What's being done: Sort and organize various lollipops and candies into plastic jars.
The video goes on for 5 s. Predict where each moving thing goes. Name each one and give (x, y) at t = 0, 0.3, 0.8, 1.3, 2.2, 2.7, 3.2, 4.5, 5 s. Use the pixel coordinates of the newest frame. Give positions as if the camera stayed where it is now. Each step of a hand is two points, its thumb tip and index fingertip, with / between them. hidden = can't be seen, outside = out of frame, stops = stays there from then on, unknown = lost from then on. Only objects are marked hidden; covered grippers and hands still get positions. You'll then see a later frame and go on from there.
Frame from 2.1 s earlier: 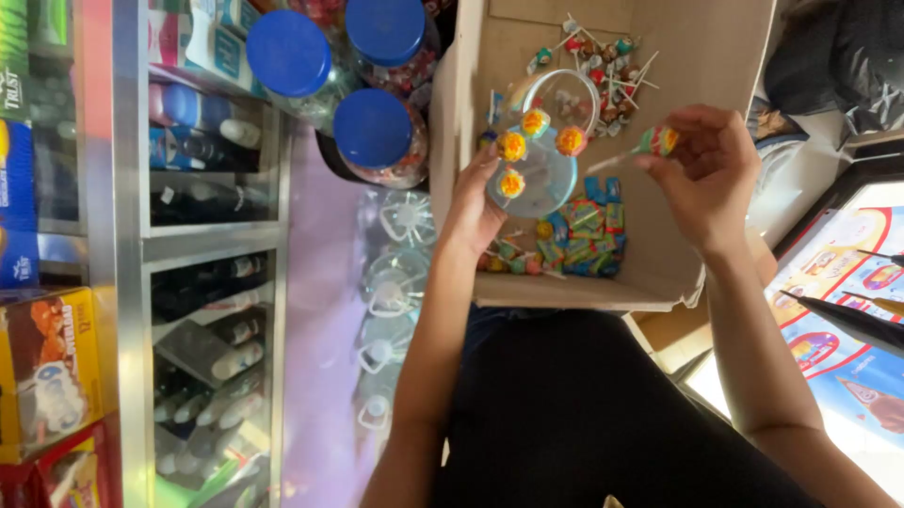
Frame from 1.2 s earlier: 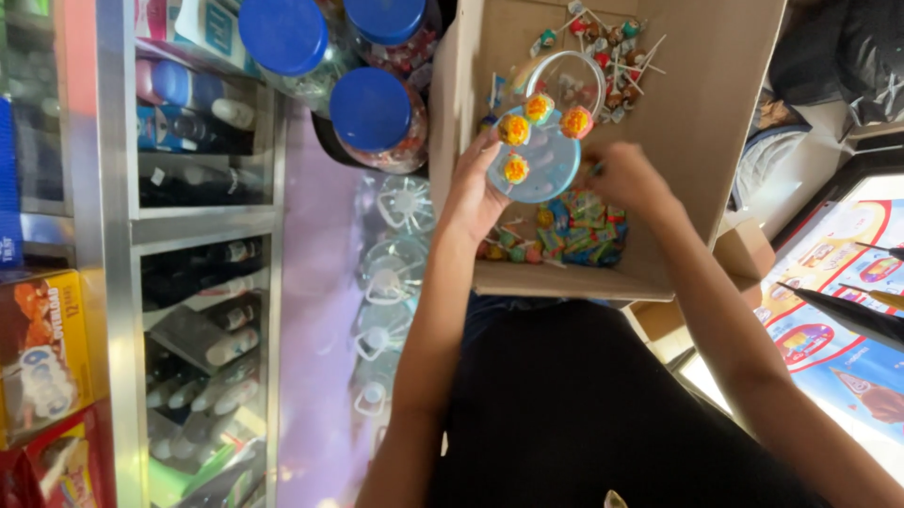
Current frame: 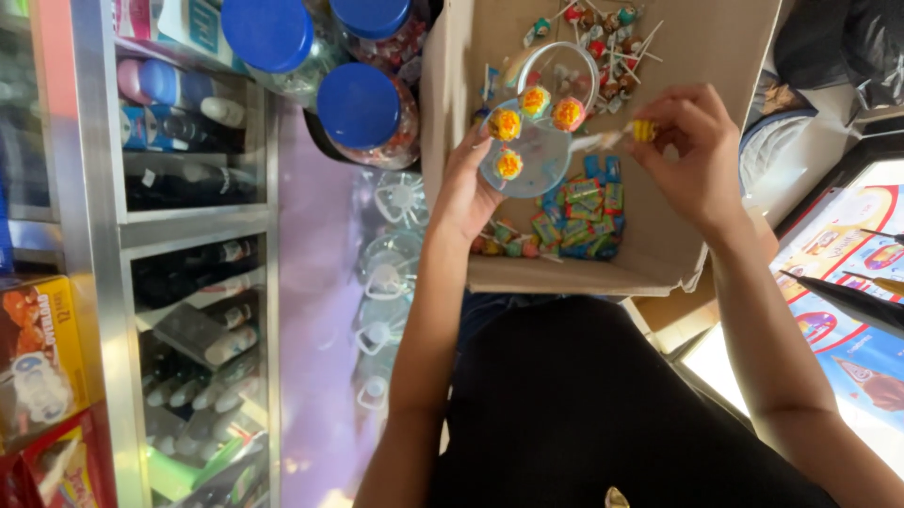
blue jar lid with lollipops stuck in it: (525, 148) (532, 151) (529, 152) (528, 148) (531, 151) (529, 150) (531, 153) (525, 158) (394, 129)
yellow lollipop: (641, 131) (635, 136) (609, 142) (582, 150) (586, 155) (581, 144) (589, 142) (569, 158) (442, 105)
pink and orange lollipop: hidden hidden hidden hidden hidden (704, 77) (568, 169) (545, 191) (432, 150)
left hand: (486, 139)/(497, 119) (491, 132)/(507, 118) (492, 132)/(505, 118) (489, 135)/(501, 111) (493, 140)/(508, 120) (489, 141)/(502, 120) (491, 139)/(507, 128) (485, 148)/(500, 127) (365, 127)/(351, 106)
right hand: (630, 140)/(639, 114) (622, 154)/(606, 137) (593, 174)/(562, 147) (572, 170)/(570, 125) (535, 265)/(522, 248) (703, 77)/(719, 75) (560, 194)/(564, 166) (637, 104)/(637, 85) (449, 119)/(431, 101)

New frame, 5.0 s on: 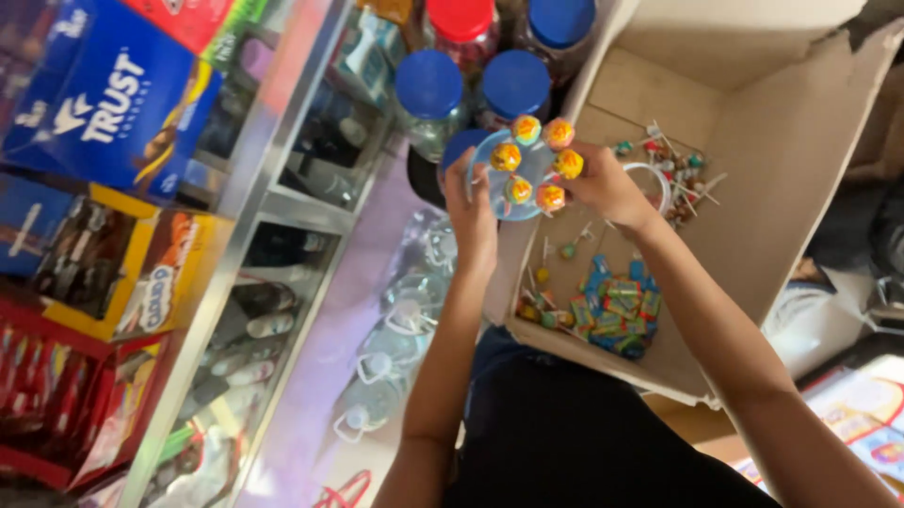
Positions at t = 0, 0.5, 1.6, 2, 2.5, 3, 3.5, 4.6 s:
blue jar lid with lollipops stuck in it: (514, 175) (473, 164) (465, 152) stops
clear plastic jar: (640, 190) (640, 190) (618, 184) (634, 191) (593, 184) (562, 170) (595, 202) (569, 192)
yellow lollipop: (568, 164) (498, 141) (490, 129) stops
pink and orange lollipop: (551, 196) (487, 171) (480, 156) stops
left hand: (481, 169)/(472, 151) (440, 168)/(431, 153) (409, 187)/(374, 186) (631, 256)/(582, 134) (607, 236)/(549, 145) (595, 224)/(526, 144) (607, 251)/(549, 161) (598, 245)/(531, 162)
right hand: (554, 179)/(542, 161) (507, 149)/(497, 151) (644, 176)/(646, 160) (673, 161)/(662, 151) (612, 216)/(612, 203) (634, 224)/(636, 220) (647, 179)/(646, 161) (586, 184)/(590, 165)

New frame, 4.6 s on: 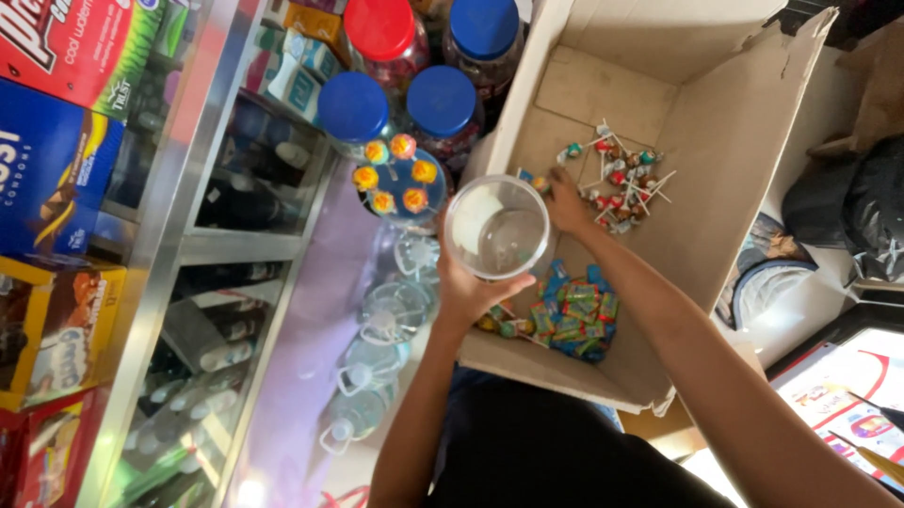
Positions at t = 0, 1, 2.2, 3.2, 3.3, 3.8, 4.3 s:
clear plastic jar: (496, 229) (494, 231) (543, 267) (501, 240) (502, 241) (495, 240) (499, 234)
bunch of green lollipops: hidden hidden (523, 307) (516, 293) (518, 292) (518, 289) (523, 282)
left hand: (532, 278)/(455, 202) (525, 282)/(439, 204) (541, 314)/(511, 233) (529, 285)/(449, 211) stops
right hand: (544, 193)/(546, 173) (527, 252)/(521, 234) (560, 299)/(552, 290) (536, 264)/(538, 218) (543, 257)/(513, 205) (504, 271)/(494, 258) (518, 327)/(516, 318)

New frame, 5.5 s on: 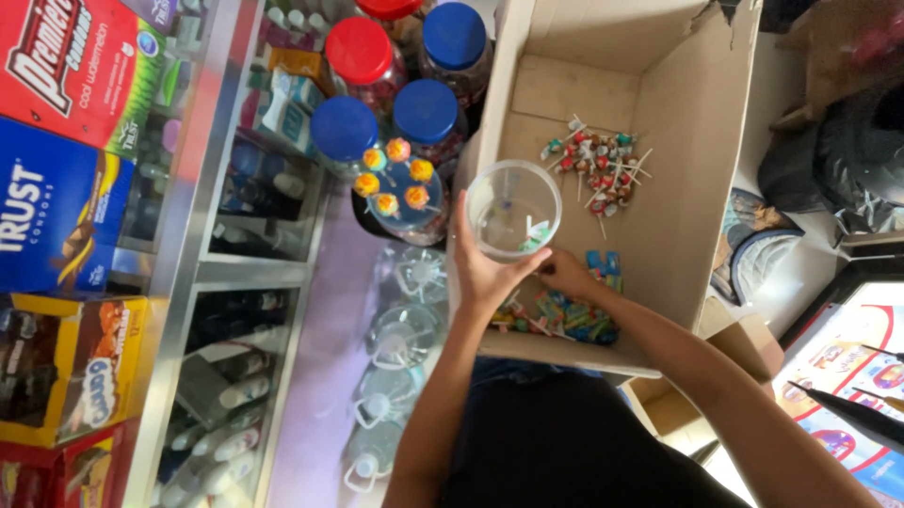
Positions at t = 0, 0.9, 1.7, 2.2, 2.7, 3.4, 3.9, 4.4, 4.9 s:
clear plastic jar: (513, 210) (517, 218) (535, 235) (524, 245) (450, 275) (297, 326) (301, 281) (325, 261) (282, 277)
bunch of green lollipops: (534, 238) (532, 245) (526, 252) (523, 275) (466, 311) (354, 360) hidden hidden hidden
pair of yellow lollipops: hidden (572, 208) (543, 230) (517, 238) (445, 271) (317, 344) (322, 299) (340, 286) (307, 294)
left hand: (545, 250)/(462, 191) (545, 259)/(466, 197) (544, 271)/(493, 204) (545, 287)/(465, 220) (502, 309)/(365, 279) (404, 350)/(165, 376) (396, 305)/(197, 311) (414, 288)/(228, 287) (376, 289)/(186, 318)
right hand: (539, 275)/(532, 265) (584, 209)/(583, 211) (567, 230)/(567, 224) (583, 201)/(578, 196) (499, 209)/(507, 211) (503, 301)/(465, 300) (477, 282)/(479, 292) (467, 292)/(465, 300) (483, 227)/(472, 227)

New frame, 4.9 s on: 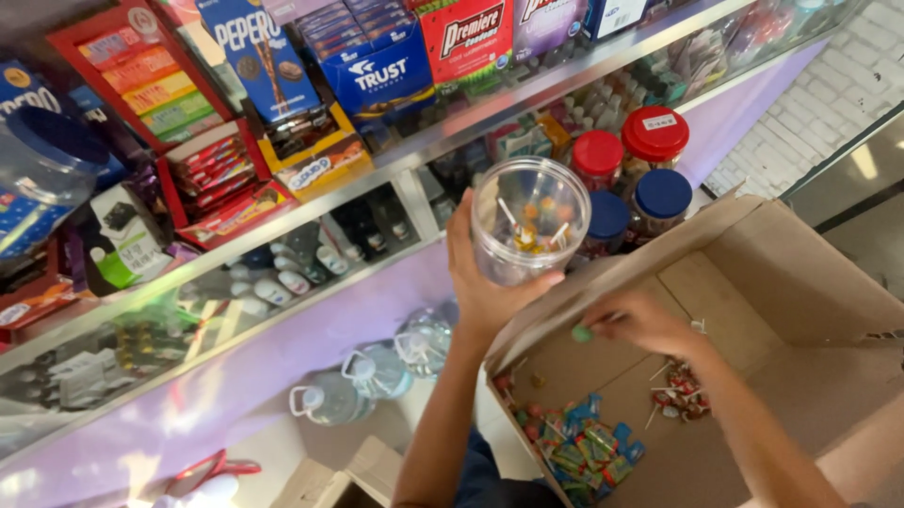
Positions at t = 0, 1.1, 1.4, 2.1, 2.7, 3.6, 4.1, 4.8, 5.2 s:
clear plastic jar: (528, 222) (553, 247) (550, 250) (590, 256) (593, 277) (601, 260) (547, 240) (528, 276) (508, 288)
pair of yellow lollipops: (528, 241) hidden hidden hidden (593, 286) (587, 285) (539, 266) (517, 288) (504, 300)
green lollipop: (582, 333) hidden hidden (605, 271) (575, 257) (545, 249) (532, 246) (517, 265) (504, 277)
left hand: (560, 275)/(467, 197) (591, 281)/(496, 223) (580, 285)/(495, 247) (609, 328)/(533, 232) (619, 344)/(551, 225) (475, 263)/(530, 234) (453, 259)/(513, 240) (448, 278)/(499, 259) (439, 293)/(471, 276)
right hand: (596, 331)/(586, 326) (572, 253)/(528, 225) (561, 279)/(525, 263) (601, 329)/(604, 306) (630, 339)/(625, 316) (595, 348)/(685, 216) (578, 321)/(575, 317) (522, 396)/(509, 377) (524, 397)/(515, 389)

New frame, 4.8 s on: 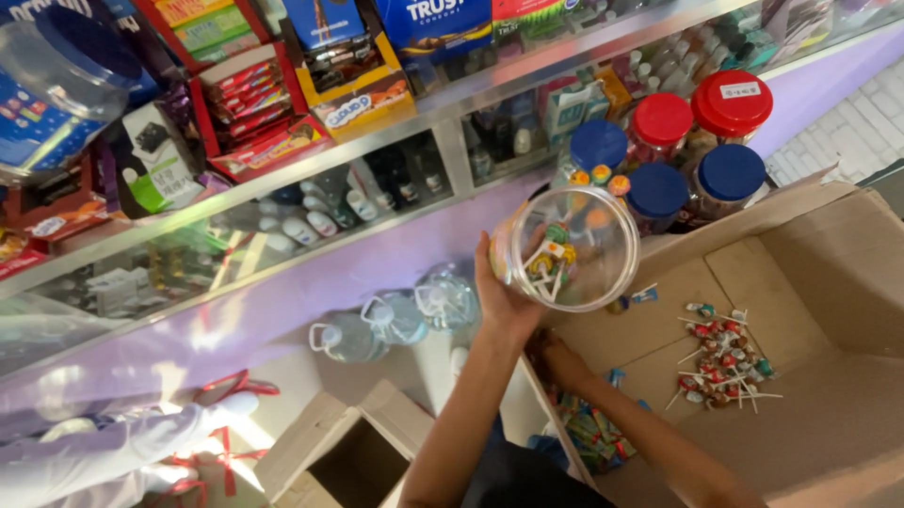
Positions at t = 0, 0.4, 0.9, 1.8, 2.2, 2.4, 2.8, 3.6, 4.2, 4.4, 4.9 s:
clear plastic jar: (566, 248) (543, 258) (513, 270) (498, 273) (509, 272) (523, 278) (535, 283) (535, 285) (563, 297) (576, 296) (571, 290)
pair of yellow lollipops: (552, 260) (536, 270) (511, 284) (503, 291) (505, 292) (513, 295) (520, 305) (528, 304) (556, 304) stops
green lollipop: (557, 234) (539, 246) (510, 259) (503, 268) (506, 269) (516, 272) hidden hidden hidden hidden hidden
pink and green lollipop pair: hidden hidden hidden hidden (578, 336) (643, 295) (531, 285) (510, 276) (545, 269) (555, 276) (554, 269)
left hand: (480, 240)/(537, 225) (468, 255)/(504, 240) (439, 274)/(475, 256) (437, 280)/(471, 262) (438, 279)/(474, 264) (448, 278)/(495, 264) (463, 274)/(515, 263) (469, 278)/(515, 266) (497, 269)/(539, 262) (502, 272)/(548, 271) (501, 268)/(550, 266)
right hand: (536, 366)/(526, 345) (537, 367)/(529, 357) (531, 347)/(531, 349) (558, 345)/(556, 342) (599, 317)/(596, 311) (670, 265)/(669, 251) (559, 256)/(566, 244) (612, 277)/(609, 263) (589, 338)/(585, 325) (584, 341)/(582, 329) (564, 357)/(568, 346)

